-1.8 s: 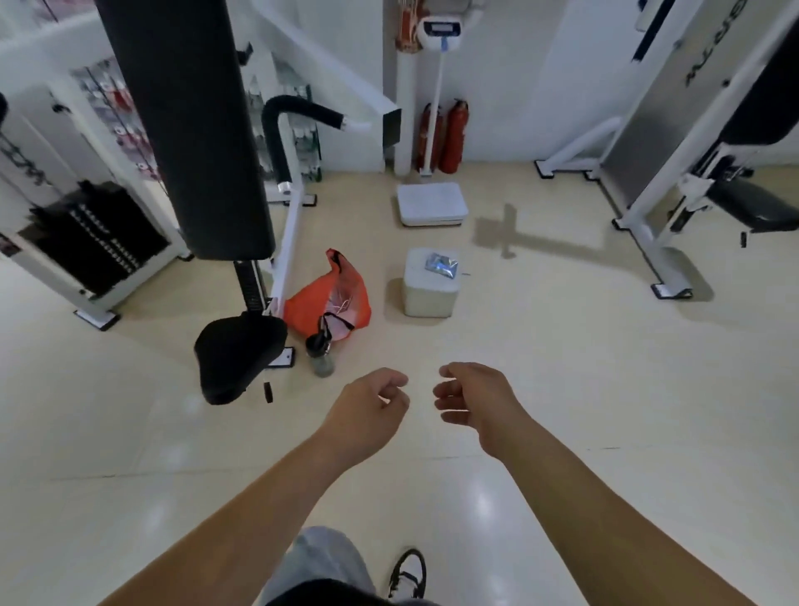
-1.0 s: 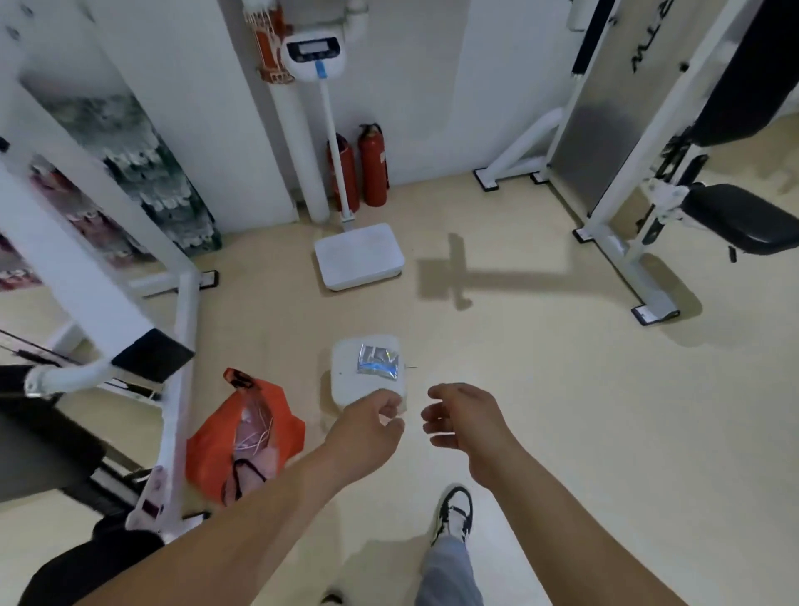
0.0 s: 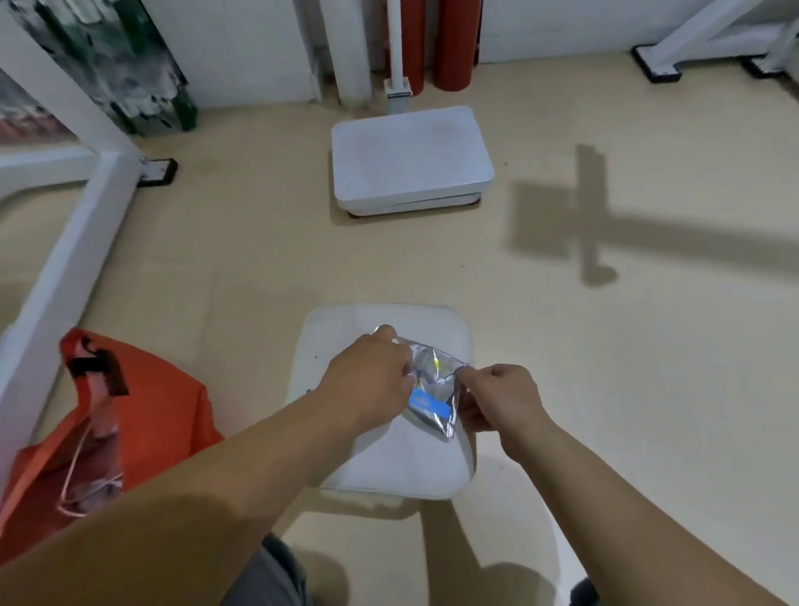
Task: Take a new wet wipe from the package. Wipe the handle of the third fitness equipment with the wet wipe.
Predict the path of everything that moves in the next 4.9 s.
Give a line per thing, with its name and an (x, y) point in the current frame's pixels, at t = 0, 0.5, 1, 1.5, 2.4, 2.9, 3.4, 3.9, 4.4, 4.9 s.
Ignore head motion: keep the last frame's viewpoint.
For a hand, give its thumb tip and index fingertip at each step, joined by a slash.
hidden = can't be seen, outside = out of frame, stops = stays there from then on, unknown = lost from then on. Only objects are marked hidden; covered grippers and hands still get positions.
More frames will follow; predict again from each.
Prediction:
silver and blue wet wipe package: (428, 386) (420, 376) (413, 358) (420, 353) (428, 354) (423, 357) (410, 360) (451, 379) stops
white wet wipe: hidden hidden hidden hidden hidden (397, 336) (384, 320) (415, 315) hidden hidden
left hand: (409, 372)/(405, 375) (400, 371)/(396, 383) (407, 351)/(389, 366) (406, 348)/(401, 359) (401, 339)/(423, 313) (394, 340)/(390, 332) (372, 307)/(360, 308) (402, 302)/(394, 309) unknown
right hand: (461, 380)/(464, 394) (427, 366)/(415, 367) (426, 344)/(415, 348) (442, 334)/(424, 338) (442, 342)/(427, 338) (442, 344)/(429, 347) (414, 366)/(420, 347) (445, 319)/(429, 319) unknown

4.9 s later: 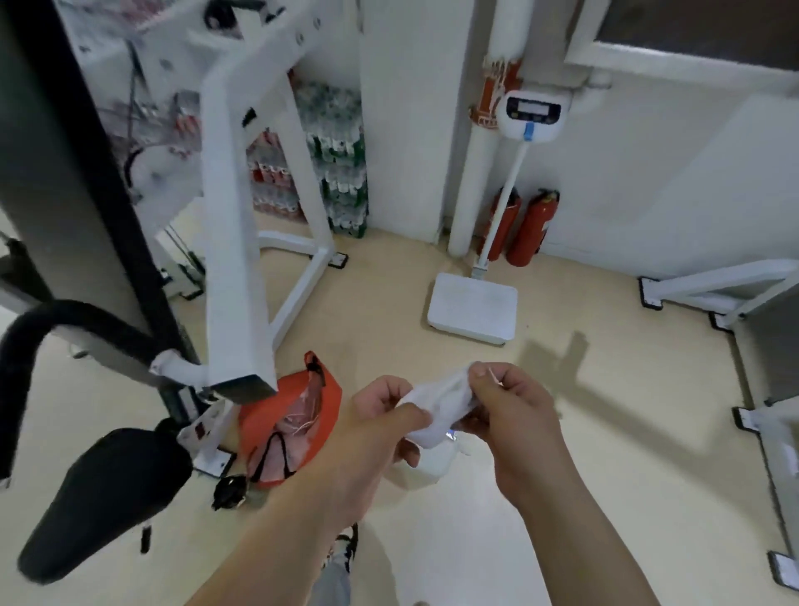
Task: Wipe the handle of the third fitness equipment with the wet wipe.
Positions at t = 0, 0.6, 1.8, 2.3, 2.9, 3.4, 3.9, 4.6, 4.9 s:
white wet wipe: (437, 405) outside hidden hidden hidden hidden hidden hidden hidden
left hand: (429, 424)/(422, 413) outside unknown
right hand: (476, 372)/(464, 384) outside unknown

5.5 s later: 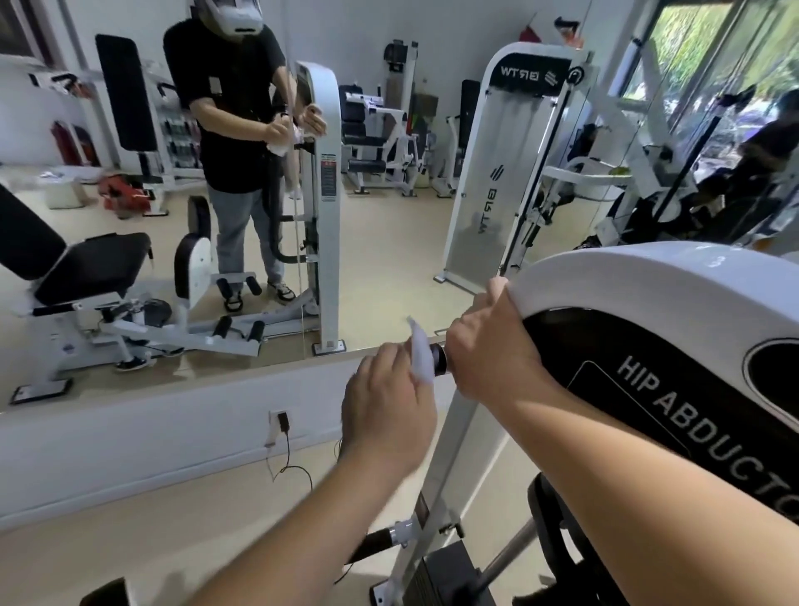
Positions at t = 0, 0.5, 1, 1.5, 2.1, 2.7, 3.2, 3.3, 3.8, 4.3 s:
white wet wipe: (421, 354) (433, 330) (427, 352) (440, 335) (448, 361) (383, 403) (406, 395) (411, 397) (385, 443) (443, 351)
left hand: (416, 374)/(421, 360) (422, 330)/(427, 350) (433, 313)/(431, 349) (428, 335)/(438, 333) (432, 383)/(433, 347) (372, 345)/(405, 378) (376, 431)/(419, 380) (382, 414)/(415, 378) (359, 471)/(381, 417) (428, 367)/(441, 328)

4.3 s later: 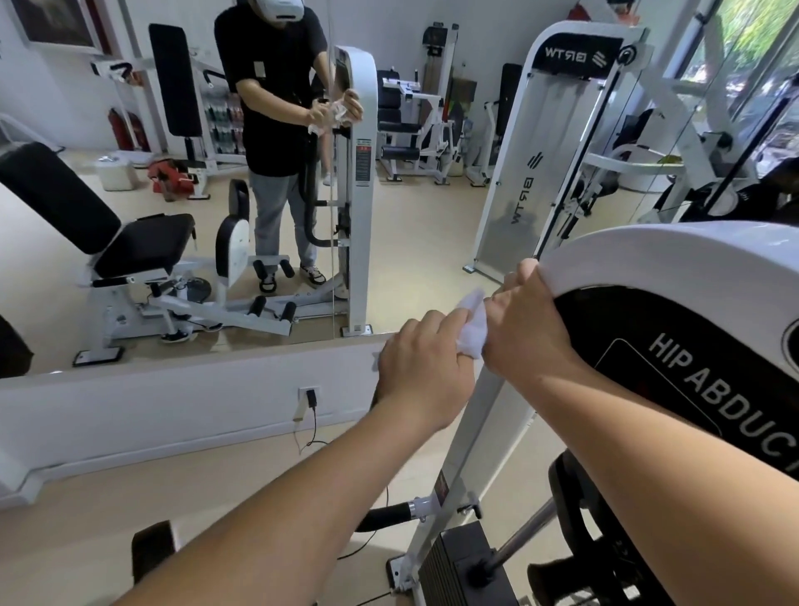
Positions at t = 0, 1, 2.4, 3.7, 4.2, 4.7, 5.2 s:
white wet wipe: (471, 327) (349, 407) (379, 407) (374, 442) (385, 413) (389, 406) (386, 402)
left hand: (456, 341)/(470, 306) (354, 408)/(376, 428) (398, 412)/(391, 409) (384, 446)/(378, 444) (397, 417)/(390, 417) (404, 409)/(395, 411) (411, 406)/(397, 411)
right hand: (501, 332)/(507, 333) (493, 329)/(507, 336) (495, 328)/(506, 337) (408, 370)/(406, 374) stops

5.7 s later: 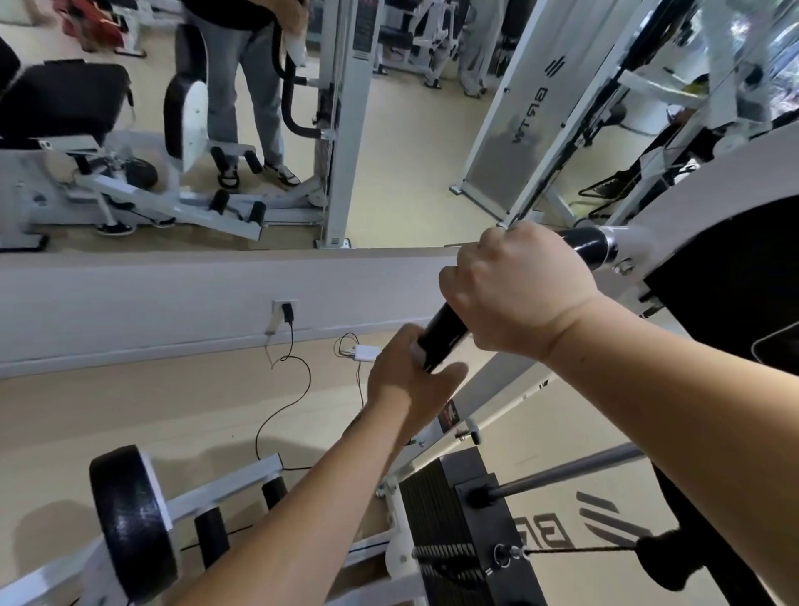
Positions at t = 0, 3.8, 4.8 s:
left hand: (459, 367)/(435, 356) (351, 423)/(356, 432) (394, 381)/(402, 353)
right hand: (479, 295)/(479, 292) (418, 366)/(414, 372) (454, 426)/(446, 431)

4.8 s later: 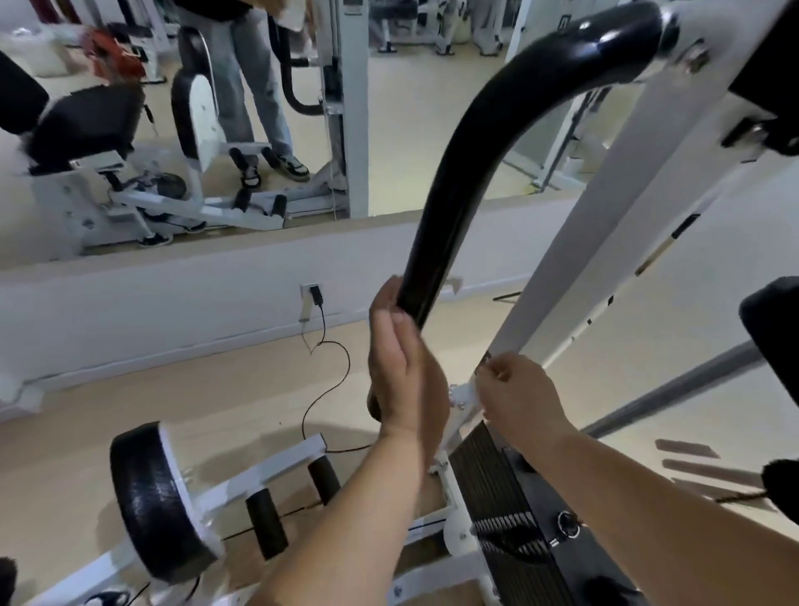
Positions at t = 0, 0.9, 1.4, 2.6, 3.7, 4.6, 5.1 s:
white wet wipe: hidden (413, 393) (448, 394) hidden (421, 487) (452, 419) (402, 437)
left hand: (399, 314)/(408, 282) (422, 430)/(430, 391) (448, 407)/(441, 395) (445, 403)/(438, 395) (407, 453)/(418, 465) (455, 420)/(456, 437) (402, 444)/(408, 427)
right hand: (487, 371)/(479, 378) (486, 446)/(492, 436) (482, 447)/(499, 429) stops

